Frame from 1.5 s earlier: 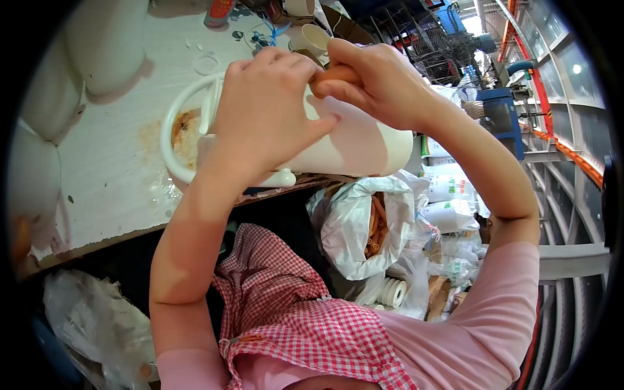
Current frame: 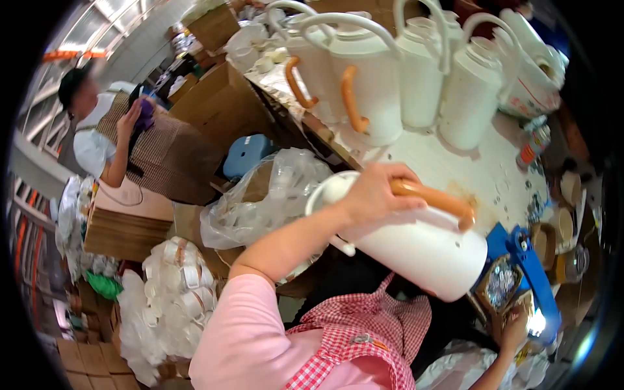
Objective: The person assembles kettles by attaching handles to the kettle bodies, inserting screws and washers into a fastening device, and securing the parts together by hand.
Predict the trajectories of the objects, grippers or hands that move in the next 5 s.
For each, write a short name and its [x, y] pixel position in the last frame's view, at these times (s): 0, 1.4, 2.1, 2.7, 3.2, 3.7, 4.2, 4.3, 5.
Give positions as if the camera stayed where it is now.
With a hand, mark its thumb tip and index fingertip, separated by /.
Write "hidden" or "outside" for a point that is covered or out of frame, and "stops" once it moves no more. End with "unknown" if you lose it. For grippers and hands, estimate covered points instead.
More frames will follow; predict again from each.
white kettle with orange handle: [409, 239] [445, 235] [445, 237] [443, 244] [449, 241] [451, 241] [471, 213] [497, 213] [513, 226]
small metal washer: hidden hidden hidden [501, 269] [509, 278] [535, 225] hidden hidden hidden
left hand: [418, 207]/[416, 187] [430, 207]/[423, 187] [427, 207]/[421, 186] [422, 202]/[417, 183] [425, 205]/[418, 184] [428, 208]/[420, 187] [418, 154]/[410, 134] [461, 155]/[457, 132] [510, 173]/[505, 158]
right hand: [513, 314]/[519, 306] [536, 235]/[539, 231] [536, 232]/[538, 230] [498, 269]/[500, 265] [508, 284]/[509, 280] [534, 236]/[537, 232] [513, 248]/[505, 234] [523, 246]/[516, 229] [541, 255]/[535, 245]

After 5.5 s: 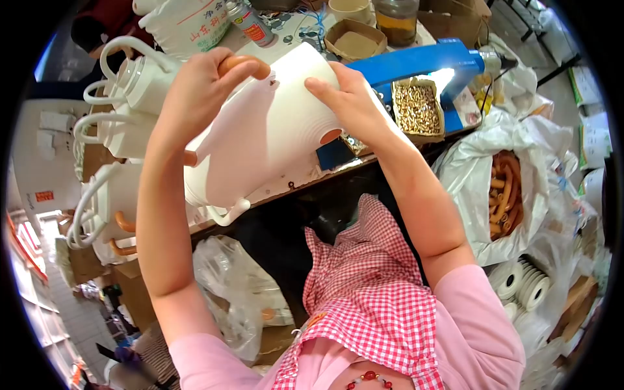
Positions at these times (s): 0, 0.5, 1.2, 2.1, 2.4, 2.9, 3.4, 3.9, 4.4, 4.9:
white kettle with orange handle: [258, 132] [282, 128] [280, 124] [343, 241] [411, 243] [384, 241] [370, 248] [355, 238] [349, 255] [198, 310]
white round kettle base: hidden hidden hidden [518, 282] [536, 271] [565, 251] [435, 202] [406, 183] [442, 161] [181, 273]
left hand: [255, 63]/[245, 69] [268, 78]/[252, 78] [263, 81]/[251, 79] [255, 242]/[253, 221] [365, 278]/[366, 245] [339, 272]/[340, 246] [339, 290]/[331, 265] [375, 298]/[353, 271] [332, 302]/[317, 286] [214, 321]/[202, 321]
right hand: [308, 79]/[307, 74] [309, 79]/[307, 75] [309, 79]/[309, 76] [533, 277]/[535, 278] [498, 284]/[506, 280] [555, 273]/[559, 271] [434, 252]/[440, 208] [406, 207]/[416, 192] [439, 148]/[421, 129] [342, 195]/[336, 182]

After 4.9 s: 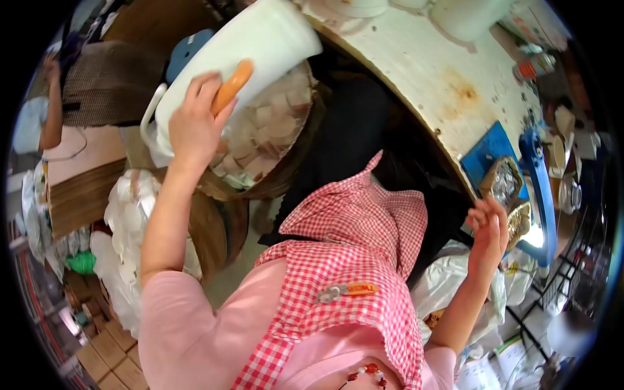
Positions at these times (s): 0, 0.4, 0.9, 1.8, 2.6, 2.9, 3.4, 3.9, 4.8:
white kettle with orange handle: [234, 68] [237, 133] [246, 143] [234, 135] stops
white kettle body: [466, 15] [466, 15] outside [345, 157] [366, 202] [367, 201] [369, 207] [370, 208] [376, 210]
white round kettle base: [297, 24] [260, 95] [274, 78] hidden hidden hidden hidden hidden [303, 102]
left hand: [232, 100]/[221, 82] [255, 147]/[247, 135] [313, 81]/[308, 60] [262, 94]/[262, 89] [365, 128]/[371, 120] [369, 122]/[372, 117] [365, 122]/[373, 115] [373, 129]/[374, 117] [380, 129]/[384, 113]
right hand: [497, 214]/[488, 197] [553, 274]/[555, 103] unknown

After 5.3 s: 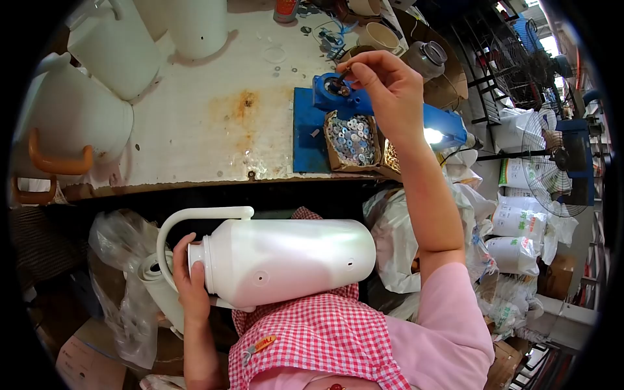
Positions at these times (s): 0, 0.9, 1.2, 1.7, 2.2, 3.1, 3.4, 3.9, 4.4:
white kettle body: [286, 260] [289, 260] [289, 260] [288, 261] [265, 260] [359, 92] [377, 98] [378, 99] [405, 119]
small metal washer: hidden [340, 137] [357, 135] [347, 64] hidden hidden hidden hidden hidden
left hand: [199, 261]/[193, 236] [199, 258]/[194, 234] [200, 258]/[195, 232] [200, 260]/[196, 235] [153, 281]/[154, 260] [219, 56]/[238, 58] [272, 58]/[278, 64] [266, 56]/[272, 63] [354, 74]/[350, 46]
right hand: [355, 66]/[347, 63] [347, 141]/[345, 136] [364, 139]/[361, 134] [357, 69]/[358, 68] [363, 74]/[367, 73] [451, 116]/[439, 101] [464, 123]/[452, 110] [461, 119]/[449, 107] [452, 125]/[449, 119]

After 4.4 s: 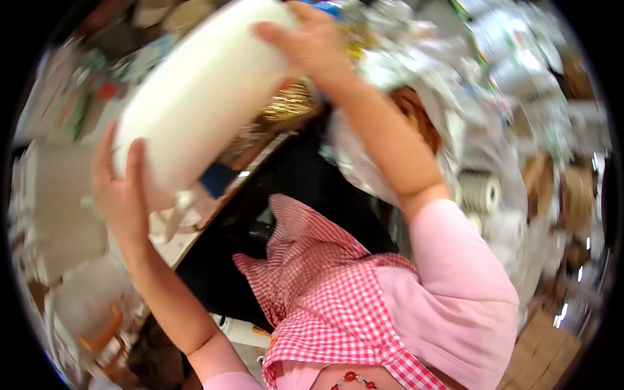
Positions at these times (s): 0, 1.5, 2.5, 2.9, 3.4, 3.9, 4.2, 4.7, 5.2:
white kettle body: [205, 97] [204, 102] [167, 172] [166, 169] [154, 174] [150, 172] [161, 182] [196, 108] [116, 309]
orange kettle handle: hidden [409, 87] [148, 144] [124, 133] [101, 139] [106, 139] [100, 142] [105, 90] [54, 291]
left hand: [126, 141]/[108, 124] [134, 141]/[114, 125] [134, 158]/[109, 146] [139, 159]/[111, 145] [135, 160]/[107, 145] [135, 162]/[110, 148] [140, 173]/[118, 155] [122, 124]/[111, 114] [70, 303]/[63, 293]
right hand: [261, 33]/[265, 25] [409, 94]/[413, 77] [96, 137]/[116, 131] [101, 148]/[118, 123] [111, 159]/[103, 130] [114, 157]/[109, 131] [103, 160]/[103, 133] [284, 16]/[294, 10] [280, 80]/[280, 85]

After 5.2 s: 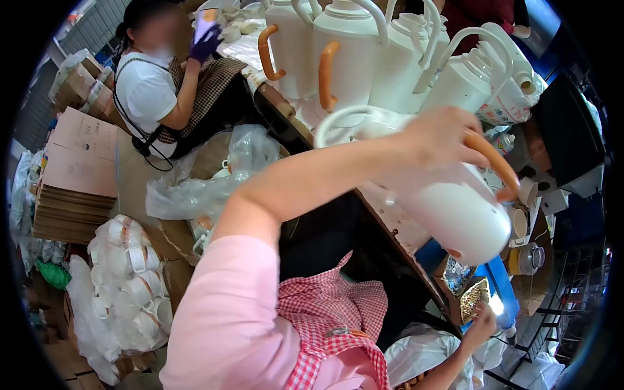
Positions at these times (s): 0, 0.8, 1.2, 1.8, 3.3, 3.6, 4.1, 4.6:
white kettle body: [444, 195] [380, 203] [386, 209] [385, 209] [384, 211] [386, 210] [386, 211] [466, 213]
orange kettle handle: [492, 159] [378, 162] [372, 154] [366, 154] [370, 153] [370, 153] [368, 155] [462, 155]
small brass screw: hidden hidden [498, 268] [495, 224] [496, 225] [496, 225] [496, 225] hidden
small metal washer: hidden hidden hidden hidden [457, 261] [495, 250] [498, 223] hidden
left hand: [480, 167]/[472, 145] [360, 174]/[354, 154] [346, 161]/[342, 148] [343, 163]/[334, 150] [347, 162]/[337, 147] [348, 164]/[336, 148] [347, 166]/[335, 149] [439, 151]/[436, 132]
right hand: [485, 306]/[480, 305] [474, 303]/[476, 301] [503, 269]/[509, 266] [499, 225]/[505, 233] [458, 264]/[458, 264] [491, 255]/[495, 252] [497, 232]/[500, 230] [494, 240]/[488, 229]

